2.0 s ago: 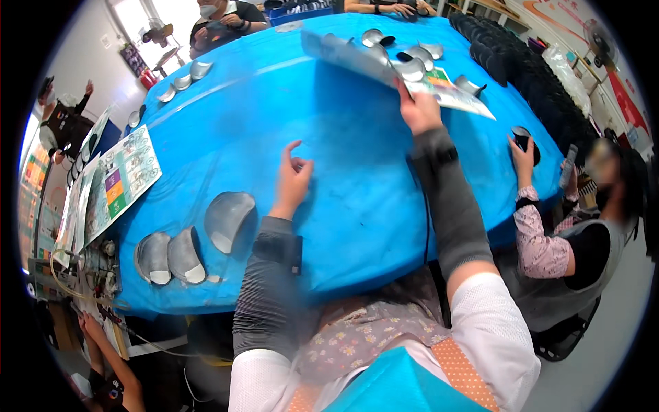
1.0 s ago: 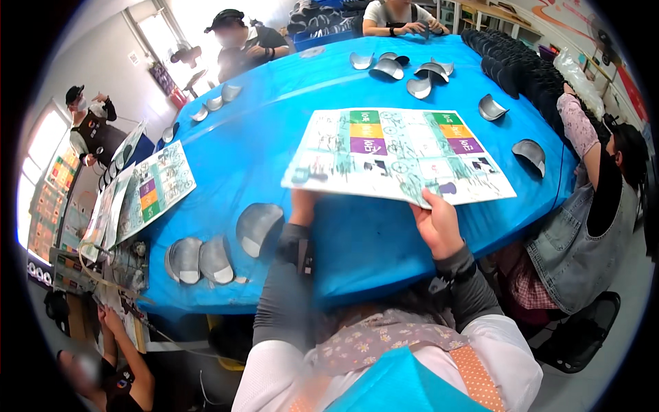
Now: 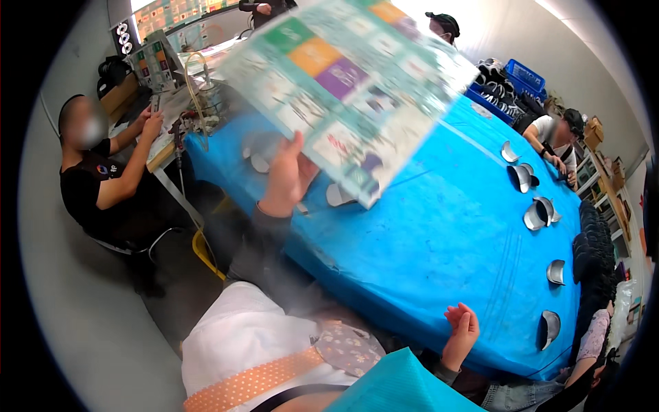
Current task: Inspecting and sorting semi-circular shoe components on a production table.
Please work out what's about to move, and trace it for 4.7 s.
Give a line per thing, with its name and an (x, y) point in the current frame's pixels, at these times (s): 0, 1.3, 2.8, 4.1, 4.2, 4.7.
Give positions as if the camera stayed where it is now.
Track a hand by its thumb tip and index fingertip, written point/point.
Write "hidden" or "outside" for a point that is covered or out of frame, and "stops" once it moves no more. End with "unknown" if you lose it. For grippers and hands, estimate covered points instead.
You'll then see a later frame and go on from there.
colorful printed laminated board: (350, 88) (249, 50) stops
left hand: (300, 127)/(305, 113) (460, 125)/(473, 129) (521, 184)/(518, 193) (462, 269)/(448, 259) (466, 272)/(453, 262) (460, 279)/(457, 267)
right hand: (468, 310)/(460, 302) (473, 275)/(469, 273) (523, 197)/(529, 187) (567, 287)/(562, 276) (564, 305)/(559, 292) (558, 328)/(555, 306)

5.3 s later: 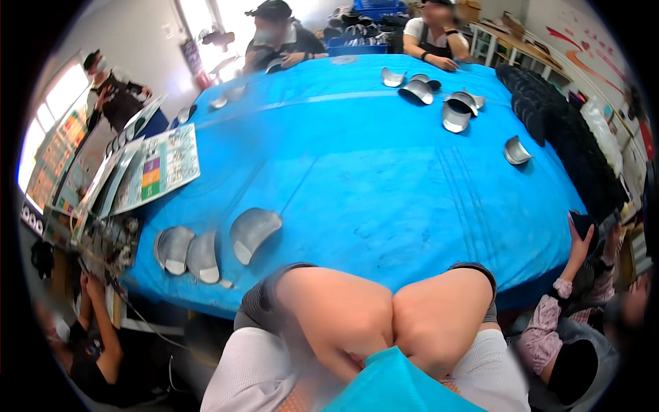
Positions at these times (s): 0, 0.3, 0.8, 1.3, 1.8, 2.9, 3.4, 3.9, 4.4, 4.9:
left hand: (366, 389)/(365, 370) (423, 396)/(408, 378) (426, 371)/(411, 352) (371, 344)/(365, 326) (356, 358)/(350, 336) (354, 361)/(351, 333) (359, 358)/(359, 333) (358, 361)/(361, 336) (333, 383)/(345, 356) (332, 386)/(345, 384)
right hand: (444, 369)/(442, 348) (449, 389)/(453, 366) (462, 377)/(449, 354) (407, 346)/(399, 327) (383, 371)/(378, 351) (387, 361)/(385, 344) (405, 321)/(401, 336) (402, 337)/(396, 347) (396, 377)/(392, 358) (380, 403)/(378, 379)

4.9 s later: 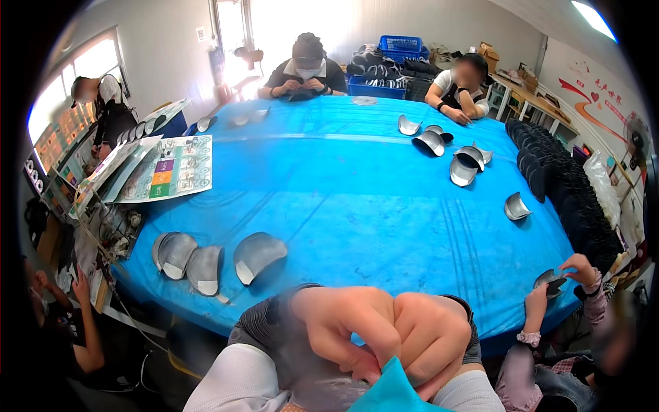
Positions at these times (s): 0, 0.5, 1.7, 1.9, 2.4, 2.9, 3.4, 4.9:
left hand: (373, 377)/(382, 377) (358, 371)/(369, 379) (357, 369)/(364, 367) (349, 371)/(356, 369) (342, 372)/(346, 372) (341, 367)/(335, 370) (331, 364)/(328, 362) (498, 287)/(496, 287)
right hand: (406, 393)/(401, 377) (383, 393)/(387, 378) (382, 380)/(388, 366) (378, 382)/(385, 368) (383, 390)/(391, 371) (371, 399)/(373, 377) (349, 387)/(359, 372) (566, 271)/(538, 282)

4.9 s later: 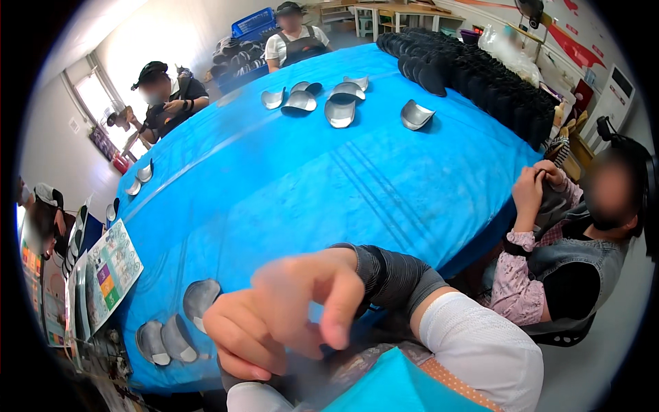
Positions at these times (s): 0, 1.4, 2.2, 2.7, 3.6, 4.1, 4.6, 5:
left hand: (255, 374)/(271, 363) outside/(333, 409) outside outside unknown
right hand: (351, 352)/(344, 337) outside/(377, 395) outside outside outside outside outside outside

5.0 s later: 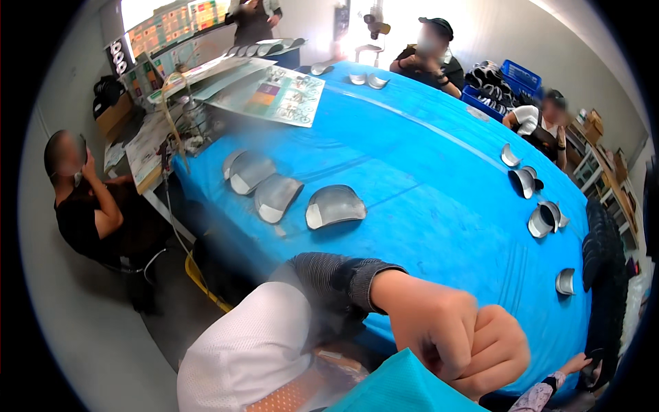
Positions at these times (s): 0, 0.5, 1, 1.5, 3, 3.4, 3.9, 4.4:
right hand: (459, 384)/(462, 378) (439, 379)/(441, 372) (441, 375)/(443, 366) (441, 375)/(441, 368) (445, 372)/(447, 360) (488, 334)/(485, 330) (531, 329)/(525, 321) (538, 324)/(527, 318)

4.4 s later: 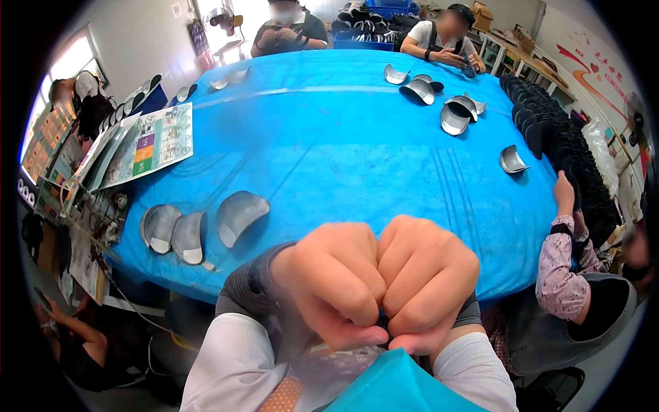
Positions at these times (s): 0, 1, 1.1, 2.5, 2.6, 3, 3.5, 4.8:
left hand: (388, 328)/(353, 319) (303, 351)/(286, 333) (301, 351)/(284, 334) (277, 389)/(267, 357) (277, 390)/(268, 357) (283, 386)/(274, 354) (285, 384)/(274, 350) (264, 383)/(259, 341)
right hand: (397, 356)/(405, 324) (307, 362)/(330, 342) (302, 358)/(327, 340) (258, 375)/(288, 362) (246, 370)/(275, 357) (298, 390)/(307, 368) (296, 382)/(298, 370) (294, 381)/(302, 357)

